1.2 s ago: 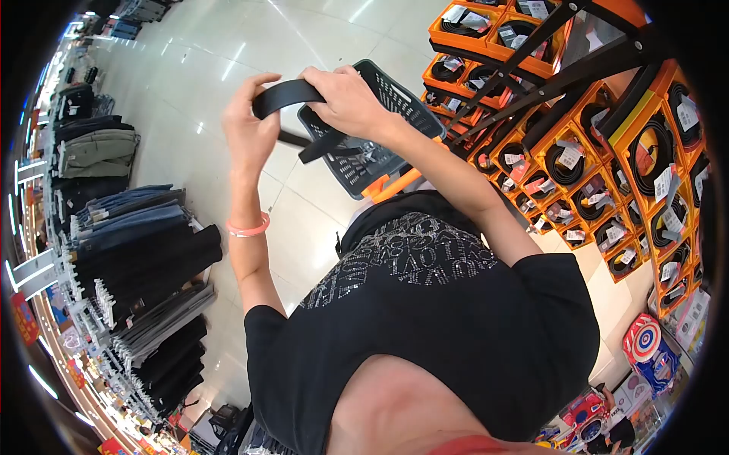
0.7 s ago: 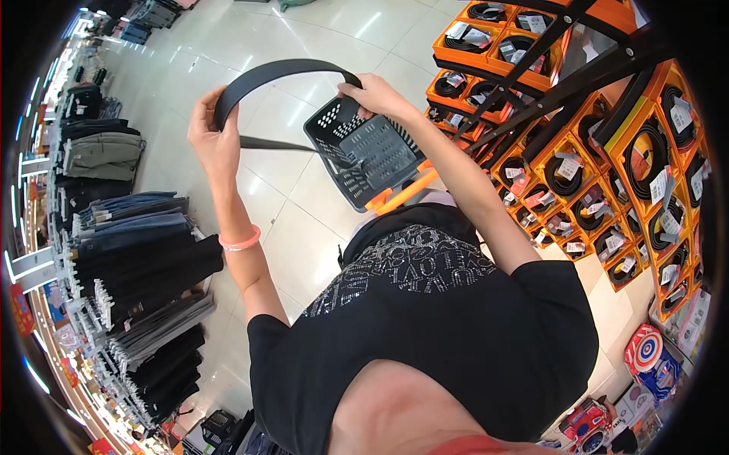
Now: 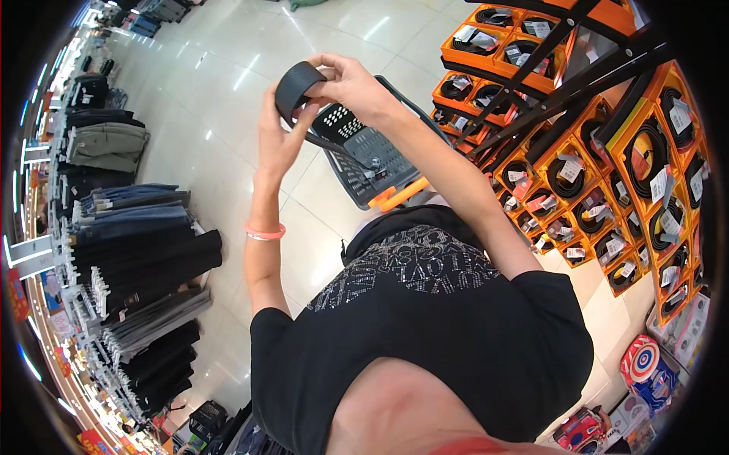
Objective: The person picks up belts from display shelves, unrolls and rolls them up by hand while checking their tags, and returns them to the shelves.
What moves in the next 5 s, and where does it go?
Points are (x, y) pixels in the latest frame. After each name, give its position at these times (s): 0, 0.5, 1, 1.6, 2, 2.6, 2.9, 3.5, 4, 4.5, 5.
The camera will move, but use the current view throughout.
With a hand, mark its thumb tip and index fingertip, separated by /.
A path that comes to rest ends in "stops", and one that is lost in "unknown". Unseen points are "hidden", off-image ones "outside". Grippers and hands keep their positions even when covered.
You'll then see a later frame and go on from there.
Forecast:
black leather belt: (298, 89) (319, 95) (317, 90) (303, 94) (325, 103) (325, 111) (331, 101) (337, 84) (360, 109) (335, 92) (350, 99)
left hand: (312, 105)/(292, 84) (325, 117)/(306, 90) (326, 106)/(303, 85) (297, 105)/(290, 88) (331, 112)/(317, 94) (330, 103)/(301, 62) (296, 82)/(296, 60) (328, 101)/(332, 85) (366, 121)/(346, 105) (326, 103)/(327, 91) (360, 108)/(344, 94)
right hand: (304, 90)/(297, 74) (320, 93)/(314, 87) (324, 92)/(318, 89) (333, 124)/(328, 78) (334, 122)/(316, 83) (325, 135)/(314, 104) (318, 127)/(320, 101) (330, 95)/(332, 73) (365, 116)/(371, 98) (329, 98)/(340, 88) (358, 106)/(361, 89)

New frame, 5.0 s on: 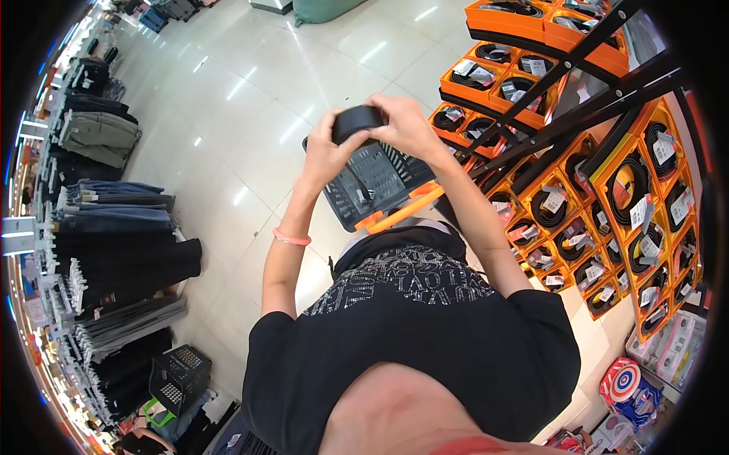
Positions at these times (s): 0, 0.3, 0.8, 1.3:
black leather belt: (358, 122) (350, 106) (365, 111) (369, 131)
left hand: (366, 131)/(351, 116) (346, 112)/(337, 104) (369, 128)/(352, 105) (367, 142)/(360, 124)
right hand: (364, 130)/(368, 113) (355, 107)/(350, 106) (368, 114)/(373, 105) (378, 131)/(374, 116)

